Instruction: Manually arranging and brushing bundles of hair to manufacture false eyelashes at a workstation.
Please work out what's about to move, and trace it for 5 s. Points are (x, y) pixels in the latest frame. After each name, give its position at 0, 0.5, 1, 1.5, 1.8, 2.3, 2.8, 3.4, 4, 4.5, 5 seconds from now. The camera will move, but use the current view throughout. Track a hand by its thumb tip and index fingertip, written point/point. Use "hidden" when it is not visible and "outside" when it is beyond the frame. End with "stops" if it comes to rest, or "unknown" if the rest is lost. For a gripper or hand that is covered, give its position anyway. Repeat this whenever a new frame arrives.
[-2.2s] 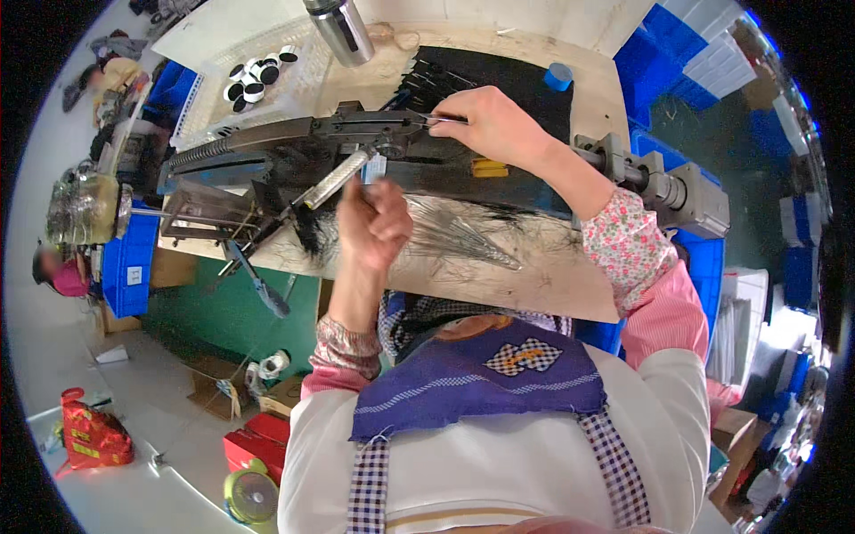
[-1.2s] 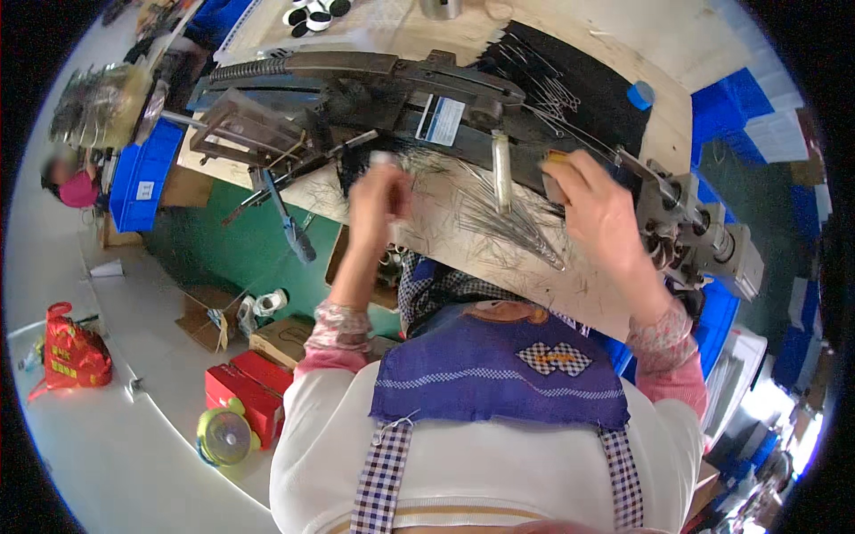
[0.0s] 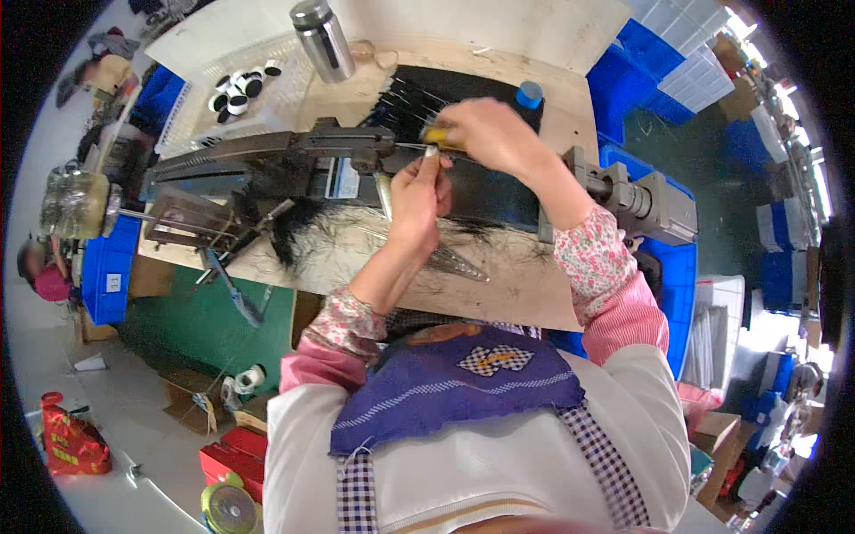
yellow bristle holder: (436, 135) (441, 148) (414, 140) (418, 149) (419, 144) (414, 143) (408, 143) (471, 183) stops
silver lever handle: (385, 195) (385, 195) (385, 195) (385, 195) (385, 195) (385, 195) (385, 195) (385, 195) (385, 195) (385, 195) (343, 171)
flat grey metal comb: (471, 155) (452, 114) (440, 126) (428, 140) (423, 128) (406, 151) hidden hidden (608, 194) (529, 177) (458, 167)
blue-handled lever: (246, 307) (246, 307) (246, 307) (246, 307) (246, 307) (246, 307) (246, 307) (246, 307) (214, 310) (240, 310) (240, 310)
left hand: (432, 152)/(446, 167) (420, 151)/(452, 159) (374, 146)/(434, 139) (367, 149)/(430, 142) (369, 142)/(432, 137) (362, 145)/(422, 142) (358, 134)/(408, 151) (441, 214)/(464, 194) (230, 306)/(189, 307) (369, 231)/(376, 236) (300, 177)/(295, 183)
right hand: (460, 133)/(448, 126) (448, 138)/(438, 136) (437, 176)/(415, 155) (452, 144)/(443, 136) (446, 136)/(435, 124) (428, 155)/(420, 146) (434, 158)/(442, 153) (474, 253)/(475, 233) (574, 185)/(571, 180) (501, 141)/(499, 134) (481, 164)/(474, 157)

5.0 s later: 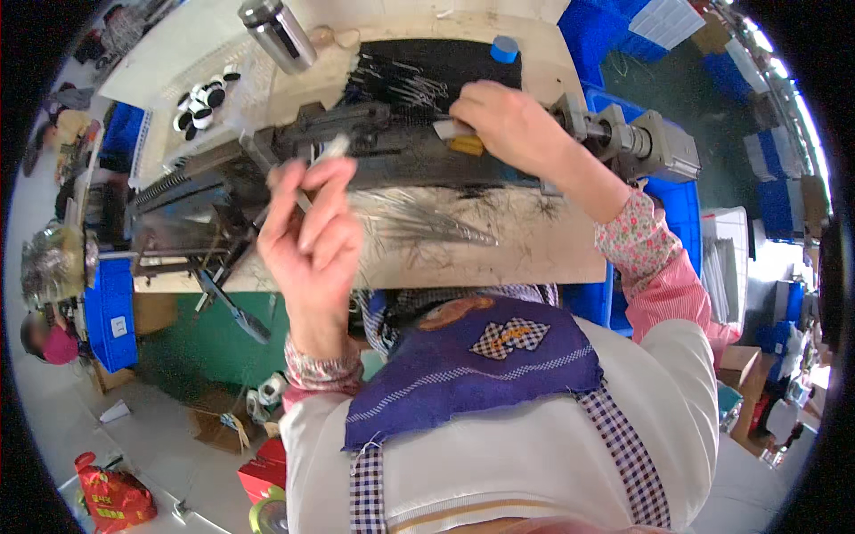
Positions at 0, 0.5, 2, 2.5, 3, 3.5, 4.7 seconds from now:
yellow bristle holder: (466, 144) (466, 144) hidden (480, 175) (523, 191) (416, 112) (405, 116)
silver lever handle: (329, 155) (378, 174) stops
flat grey metal comb: (449, 129) hidden (423, 158) (425, 130) (427, 103) (428, 79) (413, 106)
bent metal wire: hidden hidden (394, 122) (433, 115) stops
left hand: (284, 171)/(280, 179) (469, 149)/(473, 156) (358, 207)/(362, 222) (275, 220)/(293, 220) (418, 120)/(430, 132) (408, 117)/(429, 129) (346, 125)/(410, 110)
right hand: (473, 122)/(464, 116) (456, 102)/(460, 87) (440, 151)/(415, 136) (488, 159)/(497, 149) (524, 179)/(528, 174) (428, 102)/(413, 98) (440, 107)/(425, 101)

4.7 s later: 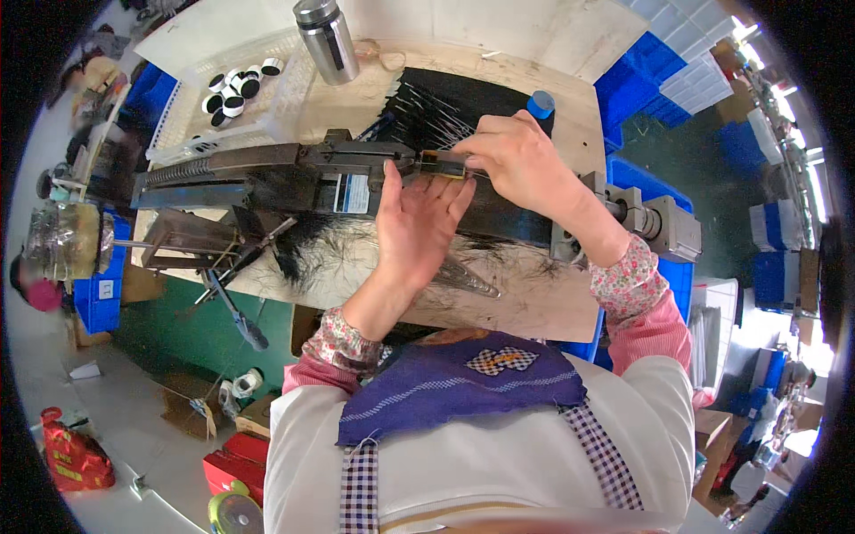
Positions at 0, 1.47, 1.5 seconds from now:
yellow bristle holder: (444, 166) (471, 193) (475, 201)
left hand: (385, 161)/(448, 158) (442, 184)/(457, 181) (451, 187)/(464, 183)
right hand: (477, 163)/(465, 153) (478, 281)/(477, 269) (474, 285)/(474, 274)

